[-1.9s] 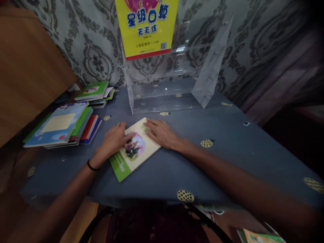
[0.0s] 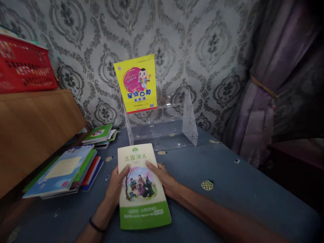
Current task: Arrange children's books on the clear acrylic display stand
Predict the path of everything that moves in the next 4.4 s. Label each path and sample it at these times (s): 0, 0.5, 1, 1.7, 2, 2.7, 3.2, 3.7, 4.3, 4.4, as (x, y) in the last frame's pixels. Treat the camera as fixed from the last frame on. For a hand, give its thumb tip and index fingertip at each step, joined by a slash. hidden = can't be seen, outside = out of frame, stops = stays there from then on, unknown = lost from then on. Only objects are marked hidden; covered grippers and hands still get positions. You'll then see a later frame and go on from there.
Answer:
cream and green illustrated book: (141, 184) (140, 190) (134, 176) (141, 162) (141, 162) (137, 164) (137, 163) (138, 164) (163, 136) (172, 117)
left hand: (131, 165)/(130, 158) (130, 169)/(135, 165) (121, 161)/(125, 157) (132, 177)/(137, 164) (133, 182)/(138, 164) (135, 181)/(137, 164) (125, 169)/(132, 166) (123, 164)/(129, 160) (151, 132)/(149, 130) (161, 116)/(158, 113)
right hand: (145, 162)/(141, 166) (141, 167)/(136, 169) (141, 162)/(139, 159) (149, 176)/(148, 173) (148, 177)/(149, 174) (148, 177)/(145, 174) (148, 176)/(146, 173) (151, 170)/(147, 166) (183, 133)/(182, 138) (192, 116)/(190, 120)

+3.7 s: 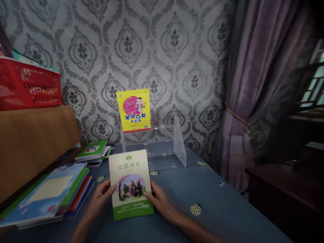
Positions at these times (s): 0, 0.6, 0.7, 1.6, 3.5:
cream and green illustrated book: (131, 184) (155, 158) (162, 143) (173, 146) (176, 168)
left hand: (117, 184)/(122, 180) (145, 154)/(143, 152) (153, 141)/(151, 138) (162, 147)/(161, 147) (158, 175)/(163, 172)
right hand: (143, 191)/(139, 187) (170, 157)/(171, 161) (178, 143)/(177, 146) (187, 147)/(183, 145) (180, 169)/(181, 168)

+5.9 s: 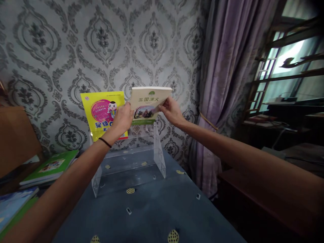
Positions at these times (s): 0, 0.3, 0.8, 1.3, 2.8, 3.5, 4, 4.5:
cream and green illustrated book: (147, 107) (147, 110) (145, 112) (143, 115) (141, 116) stops
left hand: (132, 111)/(131, 109) (132, 114)/(132, 111) (131, 115)/(131, 110) (131, 114)/(134, 110) (120, 141)/(124, 141) (122, 156)/(126, 157) (117, 167)/(122, 168) (104, 180)/(111, 180)
right hand: (155, 107)/(157, 99) (156, 109)/(156, 101) (154, 111)/(153, 103) (153, 112)/(153, 108) (148, 108)/(148, 108) (146, 111)/(151, 110) (144, 112)/(147, 111) (151, 109)/(155, 111)

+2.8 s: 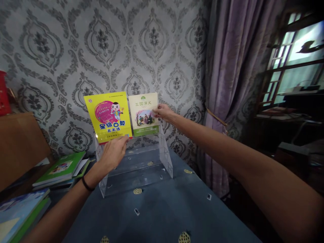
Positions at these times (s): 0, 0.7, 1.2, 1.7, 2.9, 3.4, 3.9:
light blue book with cream panel: (13, 217) (13, 217) (13, 217) (13, 217) hidden hidden outside
left hand: (125, 142)/(129, 142) (127, 157)/(131, 158) (122, 168)/(128, 169) (110, 181)/(117, 181) unknown
right hand: (151, 107)/(151, 107) (149, 110)/(154, 109) (147, 111)/(151, 110) (155, 108)/(159, 109) (124, 224)/(128, 232) (145, 173)/(147, 176) (127, 192)/(131, 195)

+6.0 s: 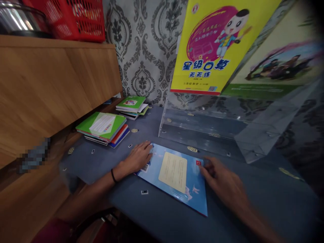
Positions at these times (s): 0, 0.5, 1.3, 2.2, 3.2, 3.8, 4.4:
cream and green illustrated book: (278, 59) (278, 59) (278, 59) (301, 40) (293, 51) (288, 51) (285, 51)
light blue book with cream panel: (173, 173) (173, 172) (185, 160) stops
left hand: (151, 154)/(152, 148) (152, 152)/(155, 149) (231, 79)/(238, 70) outside outside outside outside
right hand: (197, 165)/(196, 161) (164, 169)/(162, 155) outside outside (315, 72)/(309, 63) (312, 63)/(299, 64) (313, 42)/(309, 40)

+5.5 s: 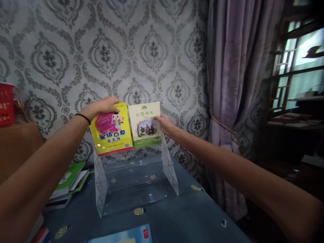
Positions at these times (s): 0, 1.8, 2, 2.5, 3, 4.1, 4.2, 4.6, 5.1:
left hand: (119, 112)/(119, 111) (123, 113)/(123, 103) (123, 114)/(122, 105) (124, 113)/(123, 104) (134, 114)/(133, 107) (134, 112)/(136, 108) stops
right hand: (152, 119)/(151, 117) (149, 121)/(150, 117) (149, 121)/(150, 117) (150, 121)/(152, 118) (152, 122)/(151, 119) (153, 121)/(151, 117) (154, 120)/(151, 117) (153, 131)/(152, 126) (153, 133)/(154, 130)

